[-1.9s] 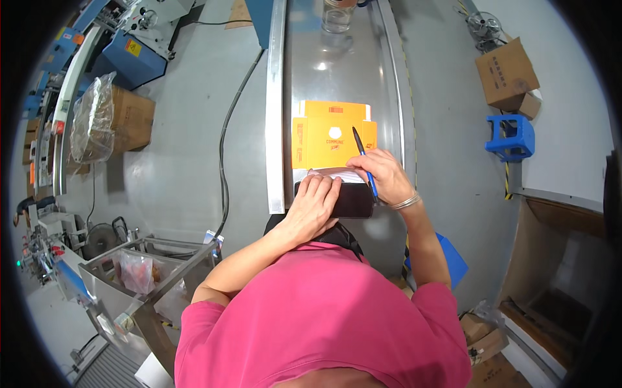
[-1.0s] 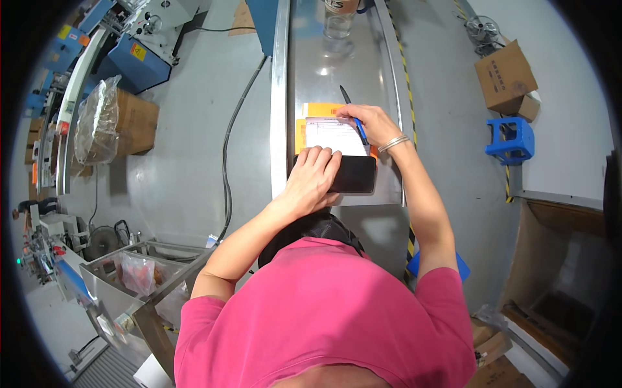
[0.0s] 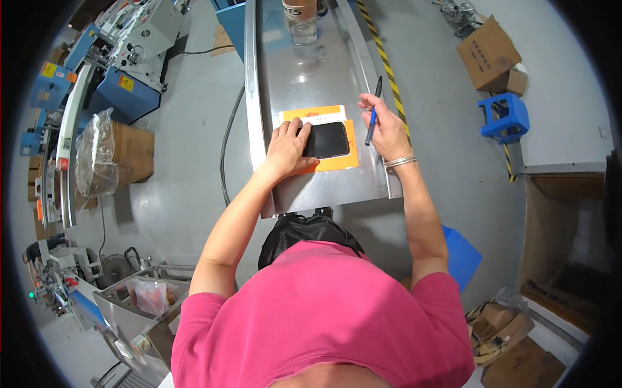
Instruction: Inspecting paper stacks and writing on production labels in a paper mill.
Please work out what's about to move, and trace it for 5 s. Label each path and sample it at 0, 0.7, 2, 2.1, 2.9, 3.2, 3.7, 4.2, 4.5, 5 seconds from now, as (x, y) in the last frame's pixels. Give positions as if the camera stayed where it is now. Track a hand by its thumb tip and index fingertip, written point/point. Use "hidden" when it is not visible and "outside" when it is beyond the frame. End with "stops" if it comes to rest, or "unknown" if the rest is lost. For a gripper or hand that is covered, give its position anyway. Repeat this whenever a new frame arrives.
black smartphone: (322, 141) (320, 115) (302, 118) (302, 118) (302, 118) (302, 118) (302, 118) (302, 118) hidden hidden
blue pen: (373, 112) (368, 117) (333, 70) (332, 69) (297, 95) (298, 95) (298, 95) hidden hidden hidden
white production label pad: (317, 121) (313, 97) (311, 100) (311, 100) (311, 100) (311, 100) (311, 100) hidden hidden hidden
left hand: (313, 161)/(308, 123) (314, 137)/(308, 101) (236, 215)/(229, 204) (230, 213)/(223, 202) (202, 212)/(196, 204) (184, 204)/(180, 196) (170, 196)/(166, 191) (165, 191)/(164, 189) (146, 185)/(144, 181) (123, 191)/(126, 189)
right hand: (366, 112)/(365, 98) (362, 109)/(363, 94) (362, 43)/(347, 59) (359, 40)/(343, 54) (330, 87)/(330, 85) (333, 50)/(362, 41) (316, 40)/(351, 32) (353, 82)/(386, 77) (228, 64)/(242, 46) (105, 132)/(103, 125)

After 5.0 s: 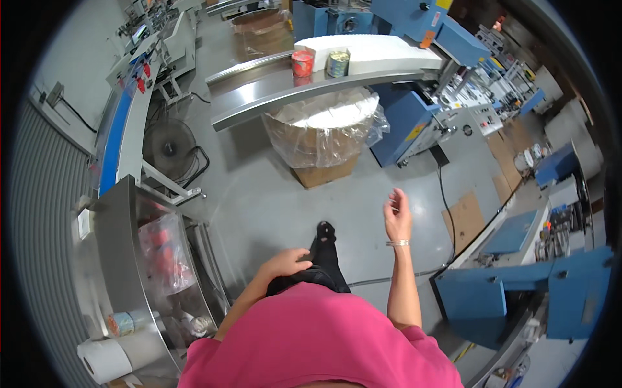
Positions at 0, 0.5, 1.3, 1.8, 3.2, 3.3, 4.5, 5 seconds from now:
long stack of white folded tissues: (360, 45) (360, 45) (360, 45) (360, 45) (347, 51) (347, 50) (345, 57) (344, 57)
left hand: (310, 263)/(308, 251) (321, 148)/(318, 143) (345, 81)/(339, 66) (346, 92)/(337, 75) (311, 58)/(296, 64) (311, 57)/(295, 64) (312, 56)/(295, 59) (312, 52)/(299, 58)
right hand: (389, 204)/(398, 190) (353, 101)/(351, 98) (363, 79)/(360, 72) (359, 80)/(357, 73) (386, 55)/(386, 52) (387, 53)/(387, 50) (387, 49)/(388, 50) (379, 51)/(389, 57)

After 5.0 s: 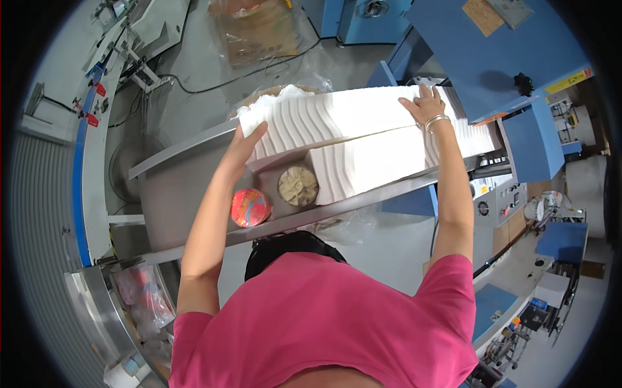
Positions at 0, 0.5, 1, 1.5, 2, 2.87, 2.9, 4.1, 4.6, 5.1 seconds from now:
red can: (251, 208) (251, 208) (251, 208) (249, 200) (359, 95) (374, 121) (374, 121) (374, 121) (374, 121) hidden
long stack of white folded tissues: (332, 116) (294, 123) (203, 162) (222, 155) (220, 155) (216, 154) (215, 153) (201, 171) (162, 169) (97, 289)
left hand: (266, 125)/(255, 116) (229, 135)/(222, 129) (142, 176)/(144, 169) (155, 176)/(152, 164) unknown
right hand: (400, 101)/(415, 107) (362, 102)/(376, 106) (261, 134)/(287, 133) (246, 211)/(260, 179) (348, 107)/(372, 84) (270, 127)/(306, 121) (267, 128)/(303, 122) (238, 172)/(255, 148) (196, 154)/(199, 124) (95, 252)/(89, 242)

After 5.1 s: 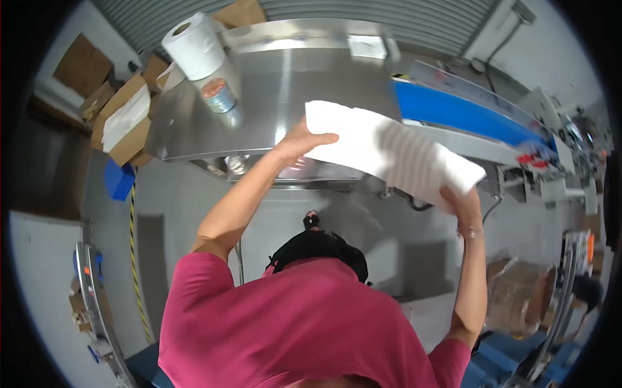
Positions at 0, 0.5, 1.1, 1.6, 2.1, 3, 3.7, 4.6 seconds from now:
long stack of white folded tissues: (391, 150) (307, 104) (315, 102) (324, 94) (329, 87) (321, 86) (314, 85) (303, 89)
white folded tissue bundle: hidden hidden hidden hidden (403, 95) (481, 105) stops
white folded tissue bundle: hidden hidden hidden hidden hidden (399, 98) (479, 104) (479, 104)
white folded tissue bundle: hidden hidden hidden hidden hidden hidden (388, 95) (484, 112)
left hand: (339, 138)/(335, 118) (254, 85)/(235, 94) (346, 136)/(344, 128) (391, 116)/(381, 94) (386, 118)/(387, 104) (377, 112)/(372, 97) (370, 111)/(366, 94) (352, 108)/(349, 93)
right hand: (442, 192)/(451, 172) (361, 110)/(370, 107) (394, 113)/(386, 114) (391, 114)/(381, 109) (393, 114)/(387, 98) (395, 107)/(391, 100) (382, 109)/(378, 97) (413, 101)/(415, 107)

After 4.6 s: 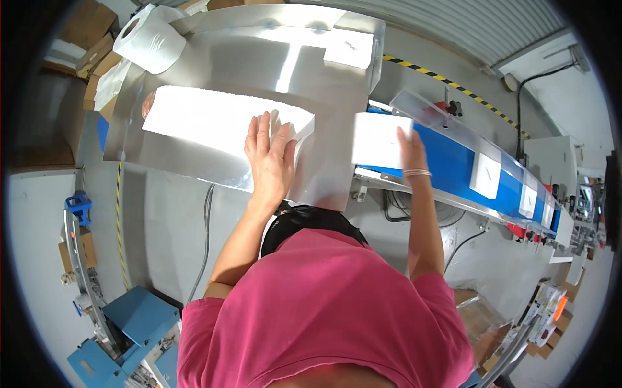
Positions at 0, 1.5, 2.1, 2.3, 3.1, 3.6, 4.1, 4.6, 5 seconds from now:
long stack of white folded tissues: (228, 120) (216, 118) (214, 113) (211, 117) (206, 116) (202, 114) stops
white folded tissue bundle: (381, 141) (535, 212) (535, 212) (535, 212) hidden hidden hidden hidden hidden
white folded tissue bundle: hidden (334, 138) (453, 166) (453, 166) (453, 166) (453, 166) (453, 166) hidden hidden
white folded tissue bundle: hidden hidden (258, 128) (306, 140) (445, 163) stops
white folded tissue bundle: hidden hidden hidden hidden (305, 133) (490, 183) stops
white folded tissue bundle: hidden hidden hidden hidden hidden (219, 117) (390, 135) (504, 188) (504, 188)
white folded tissue bundle: hidden hidden hidden hidden hidden hidden hidden (221, 122) (394, 138)
left hand: (289, 145)/(288, 126) (272, 139)/(266, 119) (275, 142)/(277, 124) (266, 138)/(260, 118) (260, 137)/(250, 114) (258, 138)/(261, 123) (249, 135)/(248, 118) (252, 135)/(248, 114) (240, 131)/(240, 117)
right hand: (396, 130)/(399, 134) (354, 127)/(356, 122) (300, 137)/(302, 112) (347, 124)/(352, 121) (340, 122)/(343, 120) (318, 133)/(322, 103) (401, 130)/(410, 134) (287, 126)/(289, 108) (414, 129)/(430, 130)

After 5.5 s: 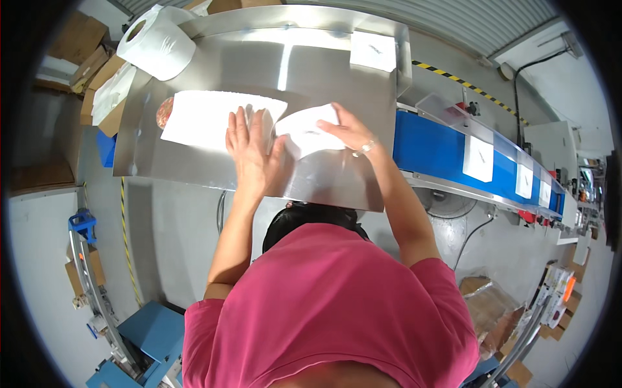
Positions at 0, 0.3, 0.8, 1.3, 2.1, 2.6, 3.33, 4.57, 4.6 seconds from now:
long stack of white folded tissues: (222, 119) (222, 119) (218, 118) (218, 120) (215, 119) (209, 117) (211, 120) (204, 117) (205, 116)
white folded tissue bundle: (310, 132) (418, 136) (527, 185) (527, 185) (527, 185) (527, 185) hidden hidden hidden
white folded tissue bundle: hidden hidden (274, 125) (423, 136) (505, 177) (505, 177) (505, 177) hidden hidden
white folded tissue bundle: hidden hidden hidden hidden (419, 136) (544, 198) stops
white folded tissue bundle: hidden hidden hidden hidden hidden (238, 123) (520, 183) stops
left hand: (278, 137)/(265, 113) (265, 136)/(263, 119) (272, 137)/(266, 117) (257, 137)/(259, 122) (246, 131)/(247, 116) (251, 133)/(245, 114) (241, 133)/(244, 119) (239, 128)/(240, 115) (239, 128)/(236, 112)
right hand: (320, 126)/(321, 108) (428, 130)/(439, 129) (301, 127)/(298, 105) (423, 129)/(442, 122) (430, 130)/(443, 130) (282, 121)/(282, 102) (317, 121)/(321, 95) (262, 120)/(259, 95) (263, 120)/(262, 96)

